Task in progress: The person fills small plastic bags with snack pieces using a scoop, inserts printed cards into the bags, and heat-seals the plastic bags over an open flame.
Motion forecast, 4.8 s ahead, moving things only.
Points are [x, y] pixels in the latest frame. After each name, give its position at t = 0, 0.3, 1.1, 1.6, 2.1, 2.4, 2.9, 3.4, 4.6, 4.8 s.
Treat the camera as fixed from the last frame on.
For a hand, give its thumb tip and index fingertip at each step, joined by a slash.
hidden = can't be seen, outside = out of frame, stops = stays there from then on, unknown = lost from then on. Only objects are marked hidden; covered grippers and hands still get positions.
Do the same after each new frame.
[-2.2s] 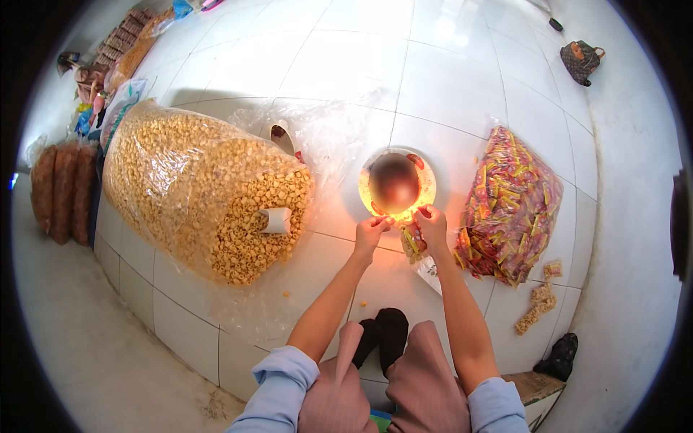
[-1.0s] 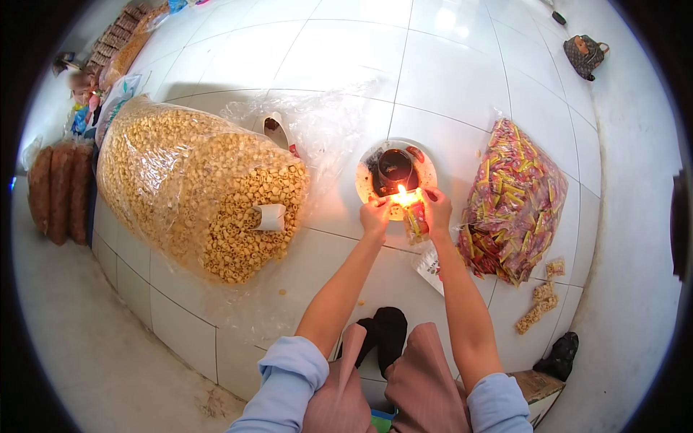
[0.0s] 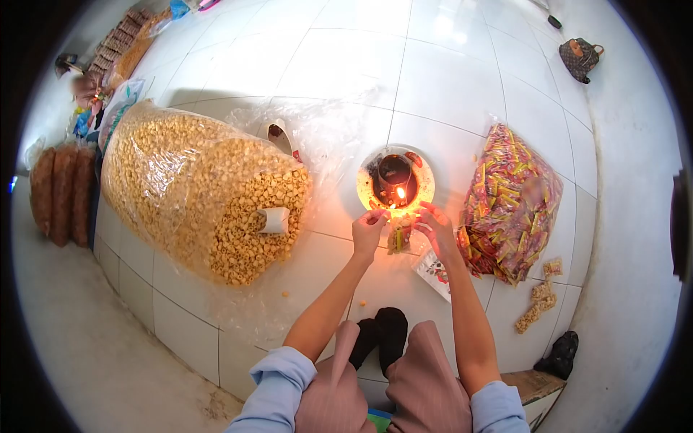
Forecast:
filled clear snack bag with red-yellow insert: [400, 236] [406, 240] [407, 229] [411, 227] [411, 228] [408, 246] [433, 269] [516, 243] [529, 308] [528, 315]
left hand: [387, 213]/[386, 213] [391, 211]/[390, 211] [387, 208]/[372, 208] [395, 206]/[379, 207] [396, 208]/[379, 206] [394, 217]/[390, 218] [424, 243]/[419, 233] [518, 275]/[506, 230] [525, 310]/[530, 302] [527, 314]/[526, 311]
right hand: [428, 207]/[421, 205] [418, 208]/[416, 209] [415, 197]/[418, 197] [423, 196]/[425, 196] [428, 199]/[427, 200] [418, 214]/[418, 214] [459, 243]/[456, 239] [572, 255]/[569, 243] [541, 313]/[542, 317] [534, 314]/[527, 319]

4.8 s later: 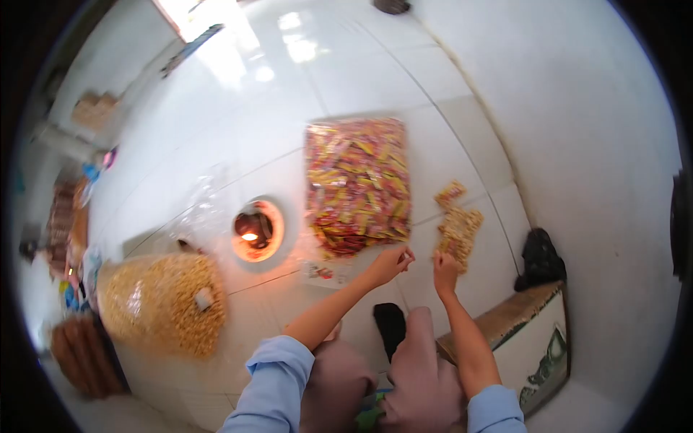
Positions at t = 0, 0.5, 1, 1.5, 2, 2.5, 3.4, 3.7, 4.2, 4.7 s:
small clear plastic bag: hidden [307, 275] [287, 271] [297, 272] [294, 274] [250, 276] [185, 282] [192, 286] [185, 294] [175, 296]
left hand: [411, 260]/[411, 257] [278, 287]/[278, 285] [285, 274]/[288, 270] [303, 274]/[301, 273] [295, 273]/[294, 272] [231, 272]/[235, 272] [192, 289]/[191, 286] [194, 287]/[193, 290] [187, 302]/[186, 298] [171, 308]/[149, 295]
right hand: [438, 251]/[438, 259] [322, 264]/[325, 263] [291, 266]/[282, 265] [295, 269]/[291, 266] [294, 270]/[289, 267] [264, 275]/[260, 266] [184, 280]/[183, 276] [192, 282]/[188, 275] [179, 279]/[180, 281] [174, 289]/[173, 285]

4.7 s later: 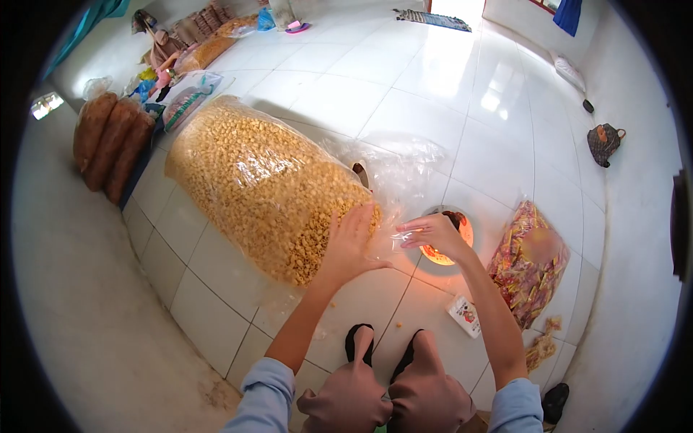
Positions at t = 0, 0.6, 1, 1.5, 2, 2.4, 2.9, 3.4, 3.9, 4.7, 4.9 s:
small clear plastic bag: [394, 238] [336, 237] [298, 266] [294, 262] [307, 221] [311, 220] [313, 218] [293, 215] [287, 224] [310, 217] [310, 218]
white plastic scoop: [343, 239] [342, 240] [341, 240] [335, 235] [341, 194] [338, 199] [324, 197] [337, 177] [348, 236] [335, 190] [332, 191]
left hand: [387, 247]/[377, 212] [339, 240]/[327, 234] [308, 259]/[299, 258] [306, 257]/[295, 256] [318, 221]/[305, 213] [323, 222]/[310, 211] [323, 217]/[309, 206] [304, 210]/[296, 206] [296, 221]/[292, 217] [322, 218]/[305, 205] [322, 218]/[304, 203]
right hand: [409, 235]/[401, 227] [357, 211]/[355, 209] [341, 252]/[343, 225] [334, 246]/[332, 224] [353, 205]/[342, 173] [352, 207]/[332, 181] [339, 195]/[320, 183] [347, 184]/[335, 162] [355, 248]/[349, 226] [348, 200]/[332, 171] [347, 198]/[329, 174]

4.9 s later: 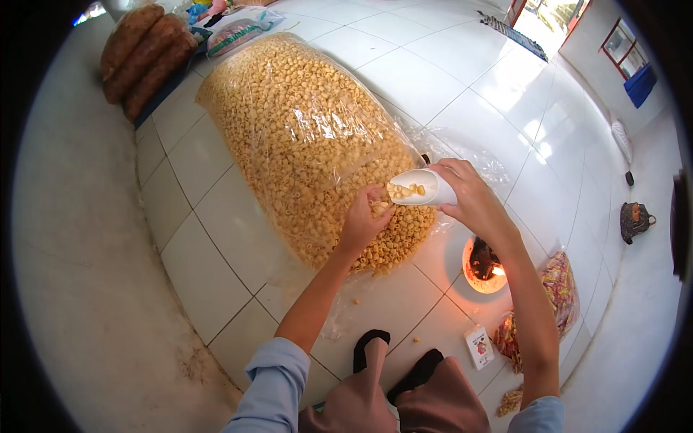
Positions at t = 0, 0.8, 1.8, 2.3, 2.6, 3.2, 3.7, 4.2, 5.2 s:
small clear plastic bag: [378, 207] [354, 204] [506, 223] [607, 295] [595, 295] [573, 293] [583, 298] [584, 318] [515, 333]
white plastic scoop: [422, 188] [400, 227] [386, 230] stops
left hand: [391, 211]/[376, 187] [367, 212]/[355, 189] [505, 193]/[500, 178] [629, 254]/[626, 240] [597, 299]/[600, 269] [582, 282]/[582, 270] [594, 278]/[592, 276] [588, 327]/[596, 295] [518, 344]/[521, 326]
right hand: [446, 206]/[437, 171] [408, 239]/[410, 215] [534, 203]/[522, 192] [626, 278]/[627, 269] [619, 284]/[619, 281] [588, 285]/[586, 281] [600, 288]/[600, 284] [600, 310]/[600, 308] [543, 336]/[545, 335]

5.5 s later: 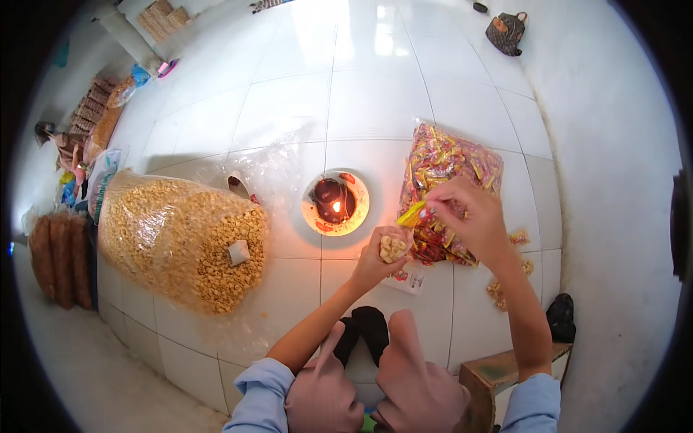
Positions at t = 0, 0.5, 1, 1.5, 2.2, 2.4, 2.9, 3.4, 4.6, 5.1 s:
small clear plastic bag: [393, 247] [383, 246] [375, 246] [360, 233] [362, 237] [361, 235] [351, 225] [351, 219] [219, 249] [213, 282]
red and yellow printed card: [414, 213] [378, 229] [372, 234] [357, 221] [364, 227] [365, 222] [355, 209] [363, 204] [217, 240] [211, 279]
left hand: [408, 258]/[396, 234] [401, 256]/[385, 224] [392, 257]/[374, 219] [385, 250]/[366, 208] [380, 252]/[375, 218] [382, 252]/[369, 221] [372, 242]/[357, 215] [363, 222]/[351, 195] [231, 251]/[210, 226] [227, 280]/[215, 268]
right hand: [439, 199]/[439, 193] [391, 227]/[389, 218] [380, 231]/[378, 225] [370, 224]/[372, 217] [379, 219]/[385, 211] [373, 219]/[378, 214] [358, 219]/[356, 198] [354, 219]/[359, 175] [216, 234]/[217, 227] [207, 273]/[206, 266]

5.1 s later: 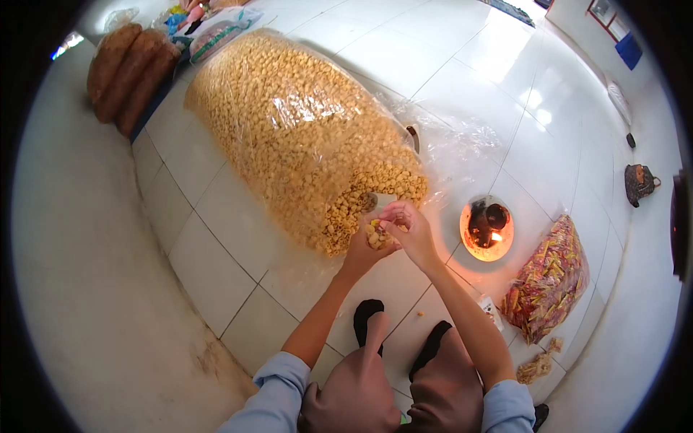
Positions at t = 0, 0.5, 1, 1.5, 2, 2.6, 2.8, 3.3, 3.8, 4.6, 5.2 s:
small clear plastic bag: [378, 233] [343, 236] [350, 215] [353, 208] [352, 204] [351, 206] [360, 212] [365, 227] [363, 231] [365, 231] [363, 221]
white plastic scoop: [381, 201] [377, 204] [387, 189] [373, 180] [366, 176] [369, 198] [357, 192] stops
red and yellow printed card: [378, 227] [341, 229] hidden hidden hidden hidden hidden hidden hidden hidden hidden
left hand: [398, 242]/[387, 218] [361, 239]/[342, 225] [363, 215]/[345, 202] [366, 207]/[348, 193] [366, 208]/[349, 195] [366, 215]/[354, 203] [372, 215]/[357, 200] [355, 206]/[359, 213] [353, 205]/[355, 210] [355, 205]/[358, 205] [352, 197]/[351, 192]
right hand: [385, 221]/[385, 212] [381, 219]/[385, 192] [408, 207]/[409, 173] [410, 199]/[400, 161] [412, 197]/[404, 159] [378, 208]/[390, 188] [363, 207]/[364, 200] [365, 210]/[367, 210] [367, 206]/[366, 210] [364, 208]/[366, 210] [369, 197]/[367, 199]

